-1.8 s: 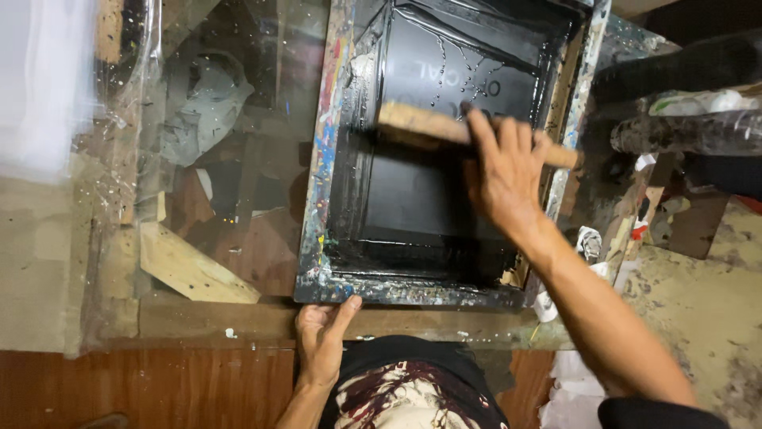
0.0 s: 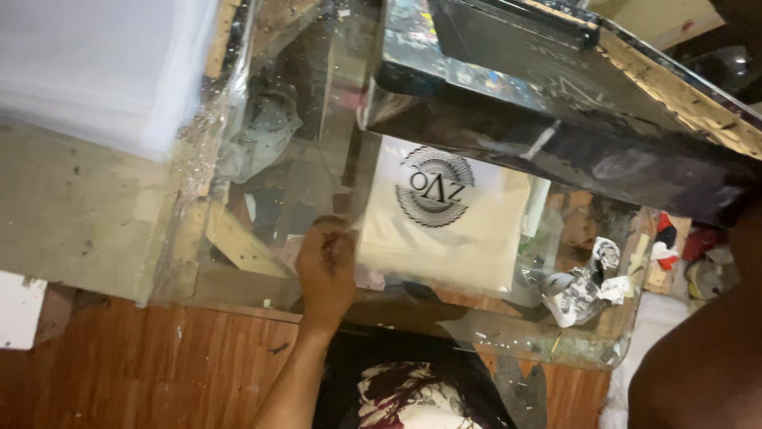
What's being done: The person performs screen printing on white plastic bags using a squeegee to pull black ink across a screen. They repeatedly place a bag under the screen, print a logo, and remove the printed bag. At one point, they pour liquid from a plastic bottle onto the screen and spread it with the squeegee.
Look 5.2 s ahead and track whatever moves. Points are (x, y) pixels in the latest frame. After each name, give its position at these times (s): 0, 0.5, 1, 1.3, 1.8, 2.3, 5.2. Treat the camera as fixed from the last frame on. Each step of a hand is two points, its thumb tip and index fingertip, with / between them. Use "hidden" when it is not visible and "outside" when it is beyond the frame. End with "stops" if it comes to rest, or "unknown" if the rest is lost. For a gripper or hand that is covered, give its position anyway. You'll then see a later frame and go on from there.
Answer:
wooden squeegee: hidden hidden (599, 226) (508, 250) (500, 120) (484, 211) hidden
paint-splattered screen printing frame: hidden hidden (510, 128) (479, 152) (473, 149) (469, 153) hidden
clear plastic logo bag: (443, 203) (230, 166) (194, 176) stops
clear plastic logo bag: hidden (446, 198) (446, 198) hidden hidden hidden (427, 173)
left hand: (347, 242)/(344, 242) (70, 233)/(54, 236) (268, 290)/(225, 262) (404, 319)/(372, 319) (395, 308)/(367, 316) (387, 289)/(378, 280) (394, 235)/(390, 226)

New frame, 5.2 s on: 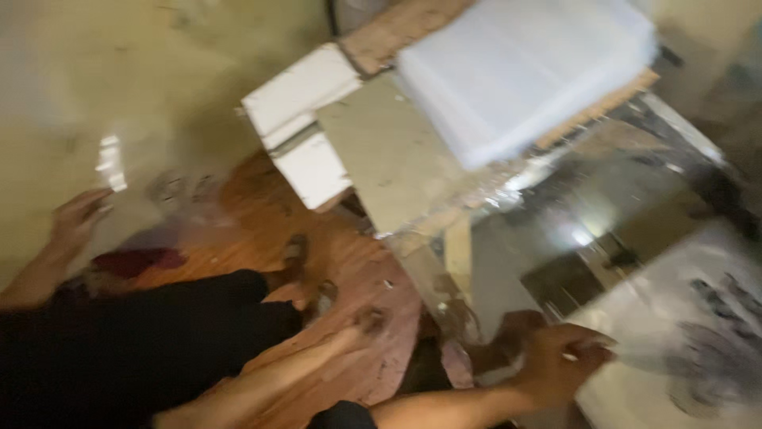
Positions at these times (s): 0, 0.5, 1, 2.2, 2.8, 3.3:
wooden squeegee: hidden hidden hidden outside outside (697, 415)
paint-splattered screen printing frame: hidden hidden outside (749, 342) (737, 346) (734, 347)
clear plastic logo bag: (685, 340) (504, 260) (487, 230) hidden hidden hidden
left hand: (610, 358)/(610, 349) (444, 210)/(450, 224) (471, 258)/(433, 219) (561, 409)/(537, 384) (556, 402)/(528, 383) (555, 378)/(542, 375)

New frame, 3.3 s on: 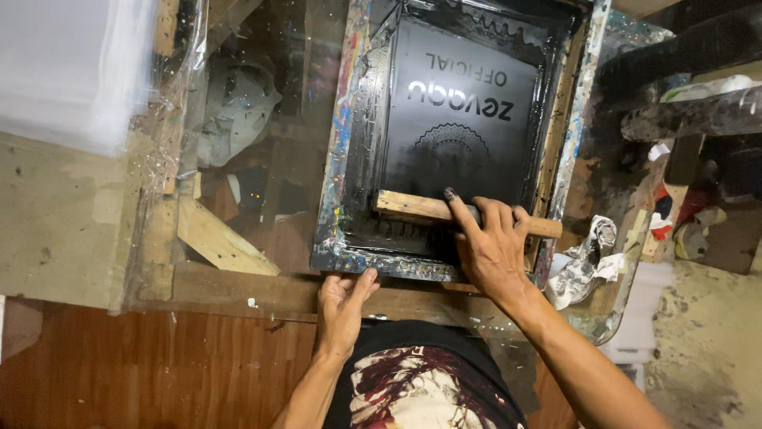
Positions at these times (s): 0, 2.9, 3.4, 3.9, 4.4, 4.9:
wooden squeegee: (467, 216) hidden hidden (643, 136) (498, 246) (495, 90)
paint-splattered screen printing frame: (458, 129) hidden hidden (520, 96) (468, 134) (464, 127)
clear plastic logo bag: hidden (439, 194) (281, 154) (96, 147) stops
left hand: (372, 279)/(364, 284) (379, 246)/(377, 238) (114, 198)/(120, 184) outside (392, 321)/(366, 315) (386, 308)/(363, 308)

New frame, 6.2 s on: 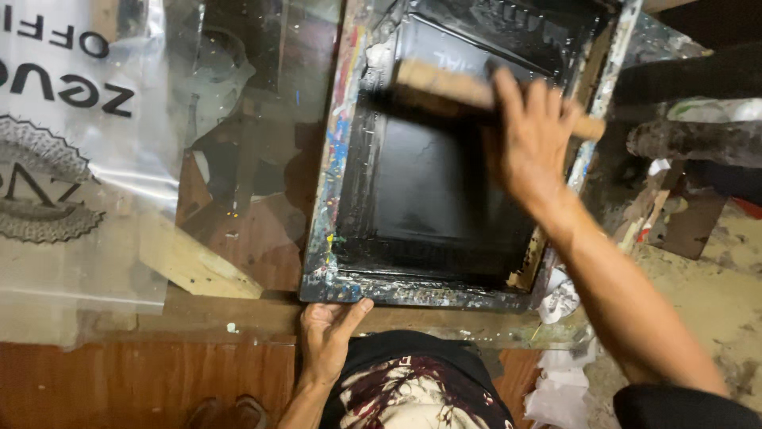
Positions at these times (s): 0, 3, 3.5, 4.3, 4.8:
wooden squeegee: (497, 101) hidden hidden (525, 287) (554, 19)
paint-splattered screen printing frame: (464, 137) hidden hidden (500, 154) (459, 134)
clear plastic logo bag: (65, 161) hidden outside outside hidden
left hand: (370, 306)/(372, 316) outside outside (389, 369)/(377, 314) (360, 303)/(328, 314)

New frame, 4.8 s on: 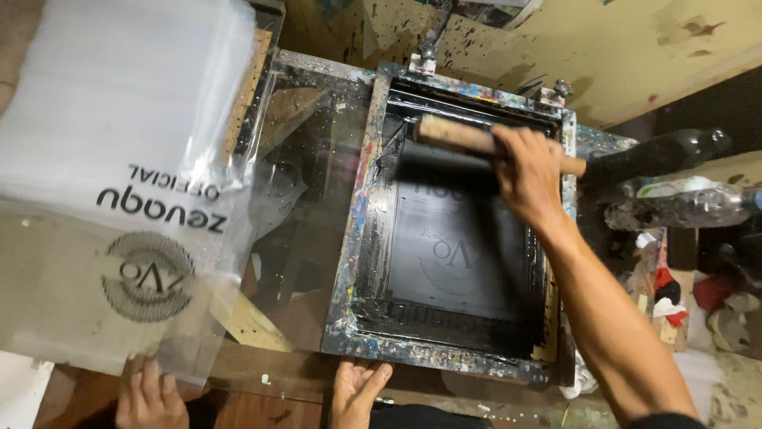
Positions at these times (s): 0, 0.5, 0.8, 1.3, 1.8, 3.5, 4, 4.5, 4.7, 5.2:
wooden squeegee: (498, 145) (478, 177) (473, 297) (469, 280) (477, 146) hidden hidden (596, 262) (539, 304) (482, 301)
paint-splattered screen printing frame: (458, 224) (458, 220) (458, 220) (455, 219) (455, 223) hidden hidden (478, 218) (471, 235) (460, 226)
clear plastic logo bag: hidden hidden hidden hidden hidden (437, 300) (336, 280) (201, 267) stops
left hand: (385, 371)/(356, 383) (383, 374)/(367, 385) (382, 365)/(372, 366) (381, 358)/(368, 363) (382, 362)/(382, 366) (375, 334)/(373, 321) (231, 307)/(205, 304) (154, 376)/(81, 387) (402, 417)/(373, 385) (401, 397)/(378, 379)
right hand: (502, 172)/(494, 141) (481, 200)/(465, 167) (475, 309)/(461, 282) (465, 298)/(460, 264) (472, 175)/(469, 132) unknown

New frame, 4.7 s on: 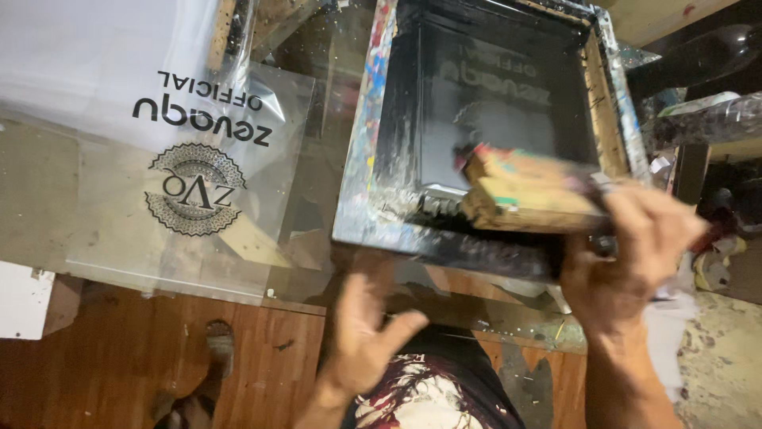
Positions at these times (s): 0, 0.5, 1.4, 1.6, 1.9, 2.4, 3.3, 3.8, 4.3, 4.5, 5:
wooden squeegee: (560, 197) (491, 211) (470, 214) (470, 210) (477, 163) (496, 35) (693, 70) (688, 75) (683, 82) (680, 85) (527, 194)
paint-splattered screen printing frame: (491, 125) (471, 136) (464, 138) (467, 138) (465, 139) (463, 140) (532, 77) (527, 79) (521, 81) (518, 82) (472, 133)
clear plastic logo bag: hidden hidden hidden hidden hidden hidden (448, 218) (452, 197) (308, 184) (241, 172) (217, 172)
left hand: (408, 317)/(378, 290) (406, 305)/(382, 291) (384, 275)/(373, 265) (385, 275)/(372, 266) (387, 276)/(386, 276) (385, 280)/(382, 282) (394, 252)/(359, 213) (378, 236)/(378, 231) (214, 232)/(175, 225) (146, 255)/(82, 255) (405, 311)/(375, 294)
right hand: (590, 221)/(606, 190) (497, 223)/(480, 193) (471, 235)/(459, 195) (470, 234)/(458, 194) (476, 189)/(469, 145) (491, 67)/(495, 21) (720, 171)/(736, 141) unknown

